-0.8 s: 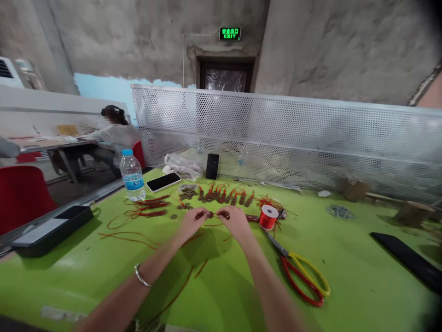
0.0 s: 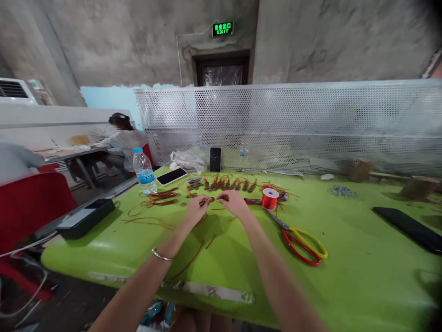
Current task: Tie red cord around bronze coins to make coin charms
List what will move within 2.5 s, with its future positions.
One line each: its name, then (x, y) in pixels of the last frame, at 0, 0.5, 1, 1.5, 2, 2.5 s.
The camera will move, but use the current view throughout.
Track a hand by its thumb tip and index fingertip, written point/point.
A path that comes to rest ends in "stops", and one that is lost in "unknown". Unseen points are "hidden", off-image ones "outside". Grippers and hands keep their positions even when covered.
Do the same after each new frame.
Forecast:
bronze coin charm on red cord: (211, 199) (213, 200) (221, 196) stops
left hand: (212, 199)/(211, 204) (213, 199)/(213, 204) (220, 196)/(217, 203) stops

